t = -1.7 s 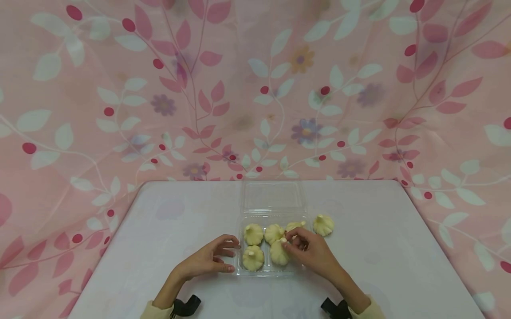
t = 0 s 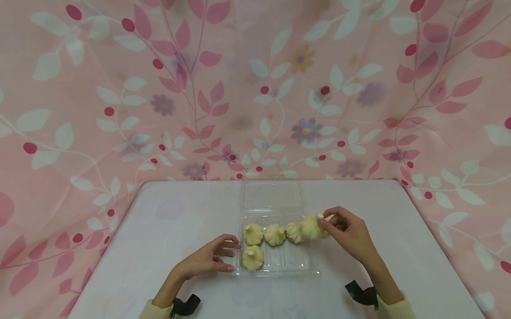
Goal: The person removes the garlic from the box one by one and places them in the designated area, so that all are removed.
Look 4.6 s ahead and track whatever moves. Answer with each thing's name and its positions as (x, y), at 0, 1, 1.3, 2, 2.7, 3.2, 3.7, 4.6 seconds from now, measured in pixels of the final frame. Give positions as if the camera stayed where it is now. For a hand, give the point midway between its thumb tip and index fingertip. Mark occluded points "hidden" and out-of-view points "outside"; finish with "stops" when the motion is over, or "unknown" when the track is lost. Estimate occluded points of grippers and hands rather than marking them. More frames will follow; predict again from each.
pale garlic bulb: (312, 228) (335, 216) (341, 215) (344, 219) (346, 222) (347, 224) stops
right hand: (321, 222) (346, 210) (350, 209) (352, 212) (353, 215) (352, 217) stops

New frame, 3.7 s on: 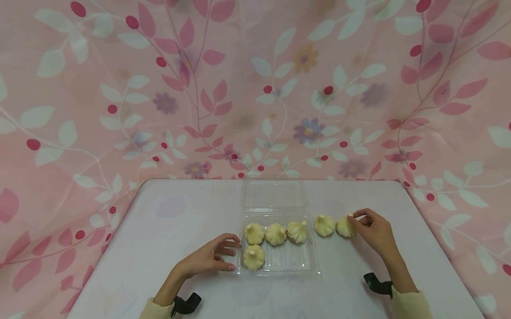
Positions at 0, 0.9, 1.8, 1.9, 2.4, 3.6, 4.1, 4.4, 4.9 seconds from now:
right hand: (350, 219) (351, 219) (346, 219) (344, 219) (335, 220) (314, 226) (303, 231) (299, 233) (292, 236)

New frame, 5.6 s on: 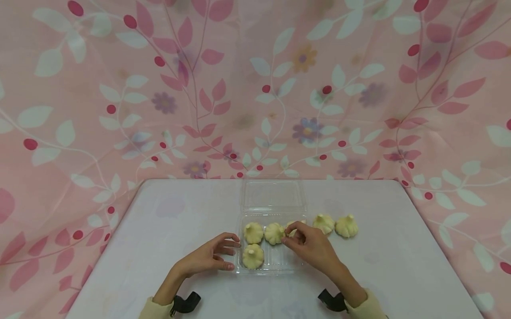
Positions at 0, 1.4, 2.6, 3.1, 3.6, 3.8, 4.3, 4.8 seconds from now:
right hand: (283, 240) (264, 248) (254, 255) (251, 255) (250, 257) (251, 256) (252, 254) (256, 251)

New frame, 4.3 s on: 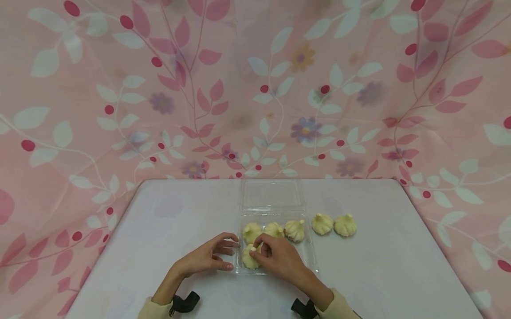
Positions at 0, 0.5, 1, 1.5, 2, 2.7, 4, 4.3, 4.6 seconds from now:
pale garlic bulb: (252, 256) (255, 255) (258, 253) (263, 249) (272, 243) (287, 236) (319, 222) (330, 217) (338, 215)
right hand: (251, 254) (254, 251) (258, 249) (264, 245) (275, 238) (290, 232) (326, 218) (337, 213) (346, 209)

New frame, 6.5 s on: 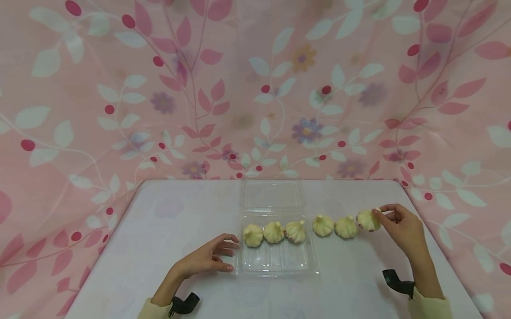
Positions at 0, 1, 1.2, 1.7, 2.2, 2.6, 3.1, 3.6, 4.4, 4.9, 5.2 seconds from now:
right hand: (378, 212) (377, 219) (375, 219) (371, 221) (370, 221) (371, 220) (367, 215) (350, 217) (334, 218) (325, 219) (321, 219)

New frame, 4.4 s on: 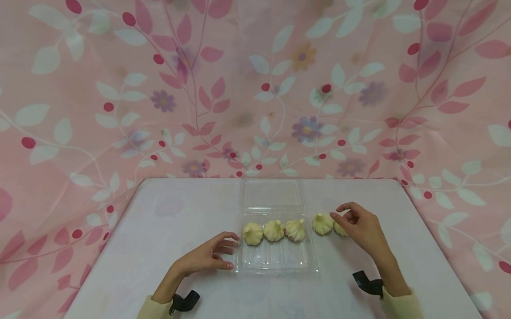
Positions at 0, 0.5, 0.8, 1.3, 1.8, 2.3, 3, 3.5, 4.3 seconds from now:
right hand: (334, 216) (325, 217) (321, 217) (317, 218) (312, 218) (306, 220) (303, 221) (302, 223) (300, 226)

